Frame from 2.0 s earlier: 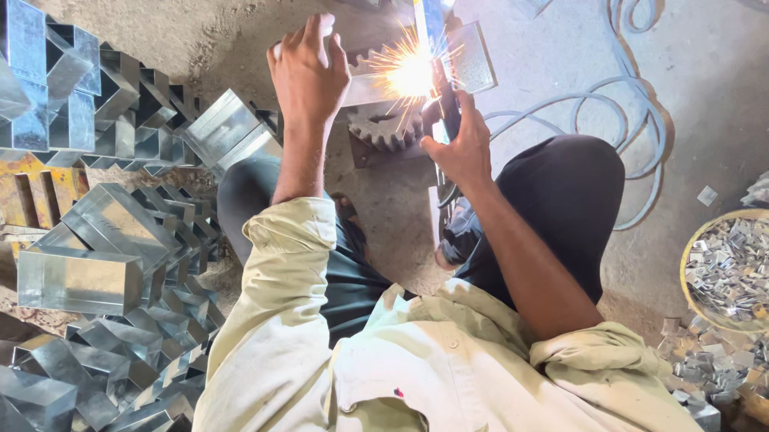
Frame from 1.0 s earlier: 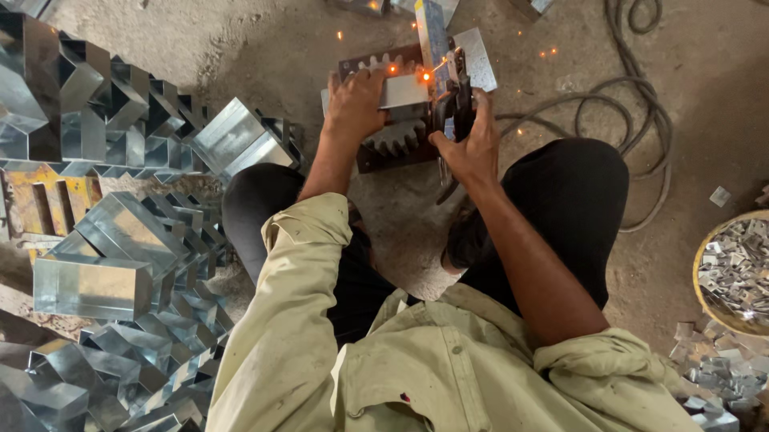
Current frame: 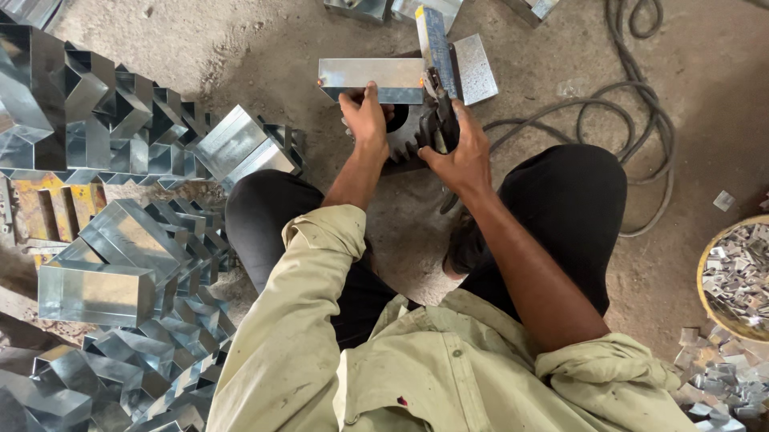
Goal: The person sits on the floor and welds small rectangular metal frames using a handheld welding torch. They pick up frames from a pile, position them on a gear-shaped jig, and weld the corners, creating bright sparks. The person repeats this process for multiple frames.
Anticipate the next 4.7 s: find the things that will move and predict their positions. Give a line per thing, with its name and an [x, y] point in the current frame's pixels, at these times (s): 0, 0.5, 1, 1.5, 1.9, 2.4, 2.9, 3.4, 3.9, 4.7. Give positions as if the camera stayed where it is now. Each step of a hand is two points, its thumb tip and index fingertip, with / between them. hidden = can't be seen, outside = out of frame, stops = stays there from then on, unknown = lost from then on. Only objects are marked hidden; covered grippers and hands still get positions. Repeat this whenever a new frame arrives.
black welding electrode holder: [442, 115] [441, 116] [441, 114] [455, 105] [443, 109] [451, 106] [450, 110] [448, 107] [453, 104] [448, 109]
rectangular sheet-metal frame: [371, 78] [369, 78] [369, 79] [369, 81] [367, 75] [367, 78] [371, 92] [369, 73] [364, 68] [380, 102]
left hand: [370, 84]/[366, 92] [349, 81]/[352, 90] [338, 74]/[344, 81] [357, 93]/[350, 86] [358, 87]/[361, 93] [360, 74]/[364, 76] [364, 77]/[366, 87] [386, 92]/[381, 85] [376, 104]/[379, 83] [379, 94]/[387, 75]
right hand: [421, 150]/[449, 100] [419, 148]/[449, 98] [422, 147]/[450, 98] [431, 138]/[455, 96] [419, 143]/[452, 96] [430, 144]/[468, 100] [432, 143]/[463, 103] [429, 141]/[463, 100] [434, 140]/[473, 99] [429, 143]/[460, 107]

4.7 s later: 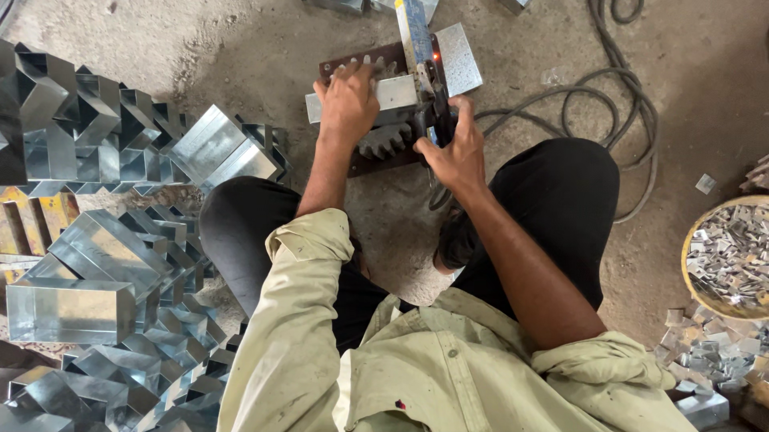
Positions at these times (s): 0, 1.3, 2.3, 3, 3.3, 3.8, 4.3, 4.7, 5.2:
rectangular sheet-metal frame: [367, 98] [369, 92] [352, 72] [355, 71] [357, 67] [351, 67] [333, 26] [348, 24] [325, 20]
left hand: [365, 90]/[373, 69] [367, 102]/[358, 53] [348, 71]/[349, 78] [318, 82]/[329, 86] [323, 82]/[332, 85] [319, 78]/[329, 83] [341, 59]/[337, 54] [341, 66]/[346, 47] [333, 59]/[331, 51]

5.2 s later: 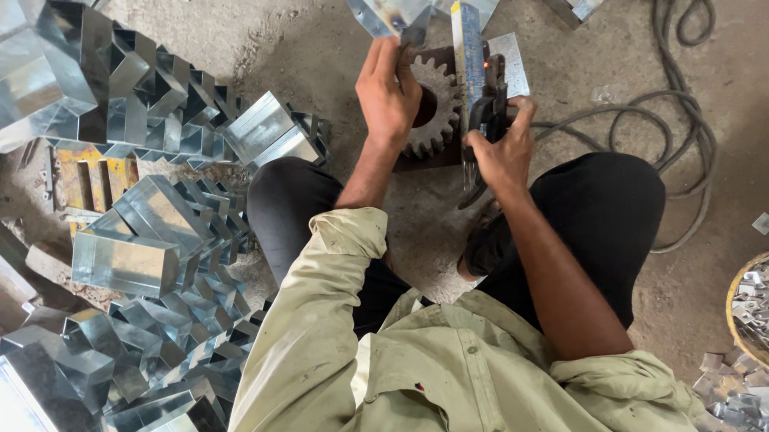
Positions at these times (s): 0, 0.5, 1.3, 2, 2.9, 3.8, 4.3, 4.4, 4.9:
black welding electrode holder: [490, 108] [497, 113] [490, 108] [609, 82] [594, 81] [553, 59] [569, 56] [572, 56] [568, 48]
rectangular sheet-metal frame: [390, 17] [336, 41] outside stops
left hand: [402, 52]/[402, 44] [347, 10]/[336, 2] [495, 249]/[500, 222] outside outside [251, 256]/[201, 250] [239, 190]/[186, 162] [231, 178]/[174, 153] [229, 174]/[179, 151]
right hand: [472, 135]/[513, 102] [469, 132]/[513, 101] [465, 133]/[509, 101] [643, 62]/[605, 71] [626, 68]/[594, 71] [569, 28]/[543, 38] [591, 26]/[557, 41] [596, 26]/[560, 40] [597, 20]/[563, 29]

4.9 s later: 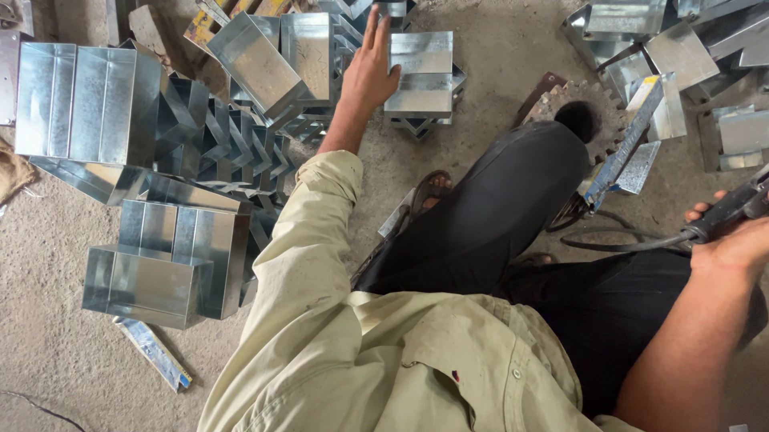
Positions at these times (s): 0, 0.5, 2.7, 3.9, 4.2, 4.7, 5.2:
black welding electrode holder: [735, 208] [724, 203] [706, 203] outside [759, 242] [757, 239] outside
rectangular sheet-metal frame: [421, 94] [421, 94] [421, 94] [421, 94] [425, 105] [434, 106] [599, 79]
left hand: [395, 67]/[384, 15] [411, 142]/[411, 99] [326, 154]/[309, 141] [474, 88]/[479, 68] [426, 129]/[427, 121] [436, 116]/[437, 106] [613, 121]/[659, 68]
right hand: outside/[744, 190] outside/[729, 184] [742, 164]/[720, 162] [763, 250]/outside [738, 241]/[757, 236] [744, 239]/[767, 231] outside

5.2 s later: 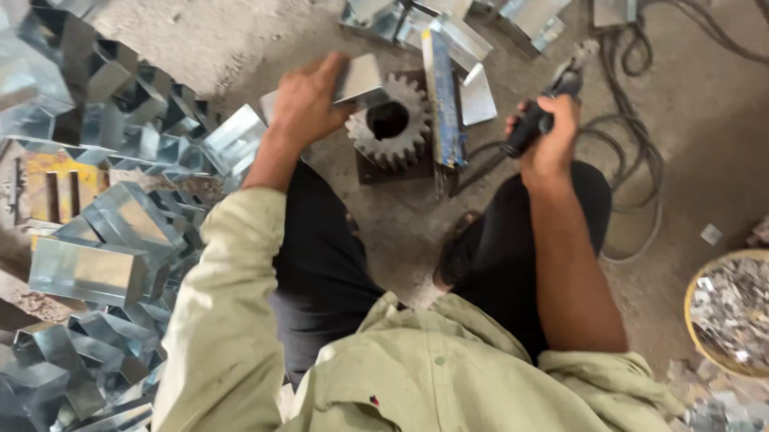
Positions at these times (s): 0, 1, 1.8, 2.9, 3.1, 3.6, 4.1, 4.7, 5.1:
black welding electrode holder: [548, 103] [565, 113] [563, 114] [605, 109] [605, 109] [550, 86] [520, 80] [537, 104] [528, 101]
rectangular sheet-metal frame: [327, 90] [389, 110] stops
thin welding rod: hidden hidden [439, 210] [422, 226] [385, 216] [464, 162] [433, 117] [408, 96] [412, 73]
left hand: [357, 110]/[341, 59] [437, 201]/[441, 199] [444, 268]/[441, 265] [425, 265]/[424, 265] [429, 251]/[428, 251] [487, 124]/[493, 103] [439, 116]/[445, 94] [440, 96]/[467, 76] [432, 82]/[460, 55]
right hand: [550, 102]/[537, 102] [553, 112]/[570, 94] [552, 114]/[565, 96] [599, 107]/[593, 93] [586, 111]/[586, 101] [543, 117]/[572, 102] [510, 114]/[528, 99] [516, 139]/[511, 122] [517, 136]/[505, 112]

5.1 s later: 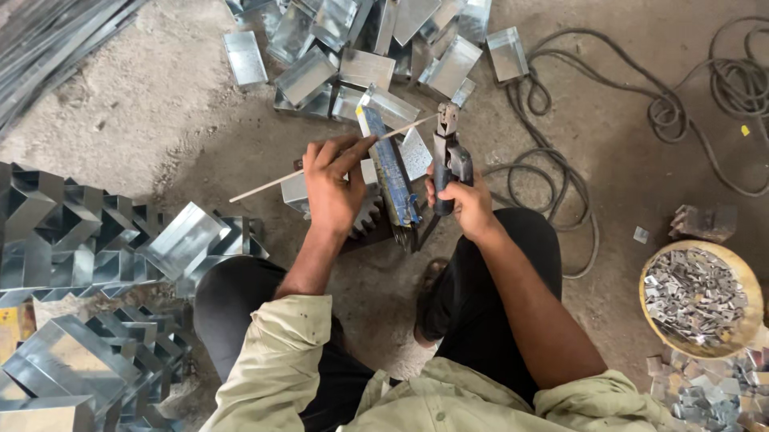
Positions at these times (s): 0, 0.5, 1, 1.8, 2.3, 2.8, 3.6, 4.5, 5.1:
black welding electrode holder: [448, 158] [444, 157] [437, 154] [450, 158] [481, 172] [492, 277] [495, 253] [501, 245] [544, 222]
rectangular sheet-metal frame: [315, 186] [315, 186] [315, 186] [315, 186] [315, 186] [315, 186] [335, 173] stops
thin welding rod: [334, 158] [328, 160] [313, 168] [326, 142] [422, 102] [416, 189] [421, 181] [438, 182] [462, 152]
left hand: [355, 161]/[374, 136] [352, 162]/[370, 136] [355, 161]/[370, 137] [330, 135]/[330, 124] [316, 124]/[298, 107] unknown
right hand: [446, 191]/[431, 171] [440, 190]/[427, 174] [433, 188]/[428, 179] [437, 190]/[434, 171] [465, 199]/[470, 171] [454, 299]/[511, 243] [458, 280]/[509, 221] [467, 273]/[516, 217] [512, 245]/[544, 209]

